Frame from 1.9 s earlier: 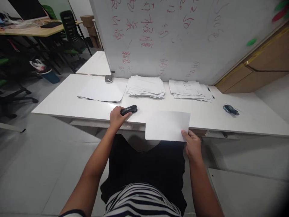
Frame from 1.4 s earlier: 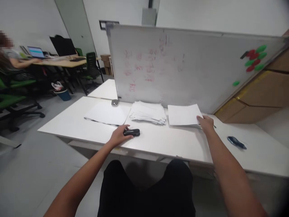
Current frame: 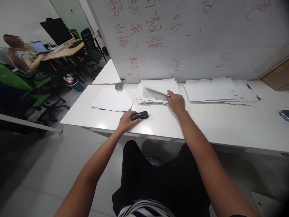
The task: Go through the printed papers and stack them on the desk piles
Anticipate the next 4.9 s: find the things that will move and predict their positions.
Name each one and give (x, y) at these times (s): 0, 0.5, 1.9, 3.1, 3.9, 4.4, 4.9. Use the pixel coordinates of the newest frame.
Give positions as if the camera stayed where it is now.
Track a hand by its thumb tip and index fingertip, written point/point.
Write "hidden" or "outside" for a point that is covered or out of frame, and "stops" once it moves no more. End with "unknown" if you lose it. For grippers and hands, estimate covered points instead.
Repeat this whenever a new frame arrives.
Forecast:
black stapler: (140, 116) (139, 116) (135, 117) (117, 143) (117, 143) (117, 143) (138, 125)
set of white printed sheets: (157, 94) (155, 95) (164, 121) (164, 147) (160, 120) (159, 126) (184, 149)
left hand: (141, 119)/(137, 114) (140, 119)/(137, 114) (139, 117)/(134, 109) (149, 145)/(151, 142) (148, 122)/(144, 112) (145, 126)/(144, 123) (147, 119)/(142, 115)
right hand: (169, 97)/(167, 92) (166, 99)/(164, 97) (181, 128)/(178, 127) (184, 156)/(187, 143) (177, 124)/(184, 113) (180, 134)/(178, 130) (196, 167)/(193, 161)

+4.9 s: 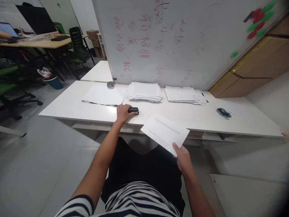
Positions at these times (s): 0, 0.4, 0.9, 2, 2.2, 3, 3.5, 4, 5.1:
set of white printed sheets: (165, 133) (158, 125) (148, 125) (149, 124) (150, 125) (177, 123) (188, 107) hidden (181, 93)
left hand: (137, 112)/(132, 109) (138, 115)/(135, 110) (138, 112)/(137, 110) (145, 102)/(144, 100) (133, 97)/(136, 96) (130, 111)/(128, 108) stops
right hand: (172, 143)/(171, 141) (167, 133)/(165, 135) (157, 129)/(155, 131) (159, 130)/(158, 131) (159, 130)/(158, 132) (188, 131)/(187, 131) (197, 108)/(199, 111) unknown

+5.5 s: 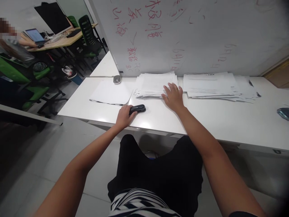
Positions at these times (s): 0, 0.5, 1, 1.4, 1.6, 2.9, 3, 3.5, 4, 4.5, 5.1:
black stapler: (137, 109) (138, 109) (138, 109) (137, 109) (137, 110) (133, 111) (133, 111) (127, 116) stops
set of white sheets with dense print: (157, 84) (158, 83) (158, 84) (155, 82) (156, 83) (159, 112) (159, 121) (163, 132) (163, 139) (168, 130) (157, 120)
left hand: (136, 112)/(134, 108) (136, 112)/(134, 108) (136, 112)/(134, 108) (136, 112)/(134, 108) (136, 112)/(134, 108) (136, 113)/(134, 108) (136, 113)/(134, 108) (133, 127)/(128, 121) (154, 145)/(158, 142) (143, 129)/(148, 123) (145, 119)/(144, 112)
right hand: (164, 94)/(164, 88) (156, 89)/(159, 87) (154, 90)/(157, 89) (158, 89)/(156, 89) (158, 89)/(155, 89) (174, 124)/(168, 121) (172, 133)/(166, 130) (173, 144)/(168, 140) (177, 156)/(175, 148) (187, 139)/(206, 121) (174, 120)/(185, 110)

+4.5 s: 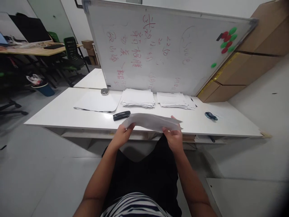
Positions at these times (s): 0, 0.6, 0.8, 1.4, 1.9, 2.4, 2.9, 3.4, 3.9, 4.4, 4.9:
black stapler: (121, 116) (121, 116) (121, 116) (121, 116) (126, 119) (126, 122) (126, 122) (126, 122) (123, 121) stops
set of white sheets with dense print: (151, 122) (142, 118) (142, 118) (148, 136) (154, 138) (146, 136) (146, 135) (139, 135) (139, 135) (137, 137) (154, 134)
left hand: (134, 125)/(136, 121) (133, 119)/(132, 115) (134, 120)/(132, 117) (132, 122)/(132, 118) (130, 121)/(128, 117) (129, 125)/(128, 121) (129, 124)/(128, 120) (131, 115)/(131, 116) (138, 113)/(138, 112) (125, 110)/(126, 113) (121, 110)/(121, 118)
right hand: (163, 128)/(172, 116) (154, 118)/(160, 112) (152, 121)/(159, 115) (162, 143)/(163, 140) (167, 146)/(169, 144) (159, 141)/(160, 140) (159, 140)/(160, 139) (152, 139)/(152, 137) (148, 141)/(148, 139) (149, 142)/(147, 140) (167, 139)/(166, 136)

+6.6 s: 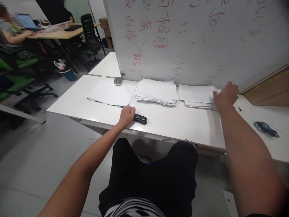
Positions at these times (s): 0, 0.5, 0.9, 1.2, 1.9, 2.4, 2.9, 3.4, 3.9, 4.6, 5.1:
black stapler: (139, 119) (139, 119) (139, 118) (139, 118) (140, 118) (141, 118) (140, 118) (140, 118) (137, 119) (133, 124) (133, 124)
set of white printed sheets: hidden (158, 90) (158, 90) (156, 88) (159, 89) (158, 89) (158, 88) (161, 84) (165, 119) (161, 134) (160, 137)
left hand: (134, 107)/(132, 114) (134, 107)/(132, 114) (134, 107)/(132, 114) (134, 107)/(133, 114) (134, 106)/(133, 114) (135, 106)/(134, 114) (134, 106)/(133, 114) (134, 106)/(133, 114) (131, 104)/(132, 111) (155, 142)/(155, 144) (152, 140)/(150, 135)
right hand: (212, 93)/(225, 83) (161, 98)/(162, 95) (162, 98)/(161, 98) (164, 98)/(160, 96) (160, 98)/(163, 93) (162, 96)/(163, 93) (165, 94)/(162, 94) (169, 93)/(165, 91) (176, 127)/(172, 122) (177, 141)/(174, 135) (174, 147)/(171, 140)

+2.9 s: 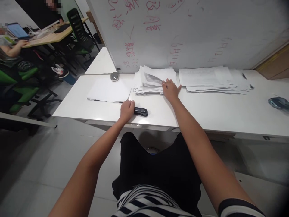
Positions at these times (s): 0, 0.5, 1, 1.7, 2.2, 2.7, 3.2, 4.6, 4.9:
black stapler: (139, 112) (139, 111) (136, 112) (131, 118) (131, 118) (131, 118) (131, 118) (138, 112) (139, 112)
set of white printed sheets: (156, 78) (158, 72) (165, 109) (163, 125) (163, 128) (189, 124) (171, 113) (170, 125) (162, 124)
left hand: (133, 101)/(133, 109) (133, 101)/(133, 109) (129, 98)/(132, 105) (158, 133)/(158, 135) (154, 131)/(153, 127) (155, 130)/(156, 126) (145, 116)/(147, 112) (142, 113)/(139, 106) (142, 113)/(140, 107)
right hand: (164, 83)/(161, 83) (168, 81)/(164, 80) (178, 116)/(174, 111) (181, 130)/(178, 124) (178, 136)/(175, 130) (210, 128)/(213, 116) (188, 114)/(188, 109) (187, 134)/(185, 133) (177, 131)/(176, 129)

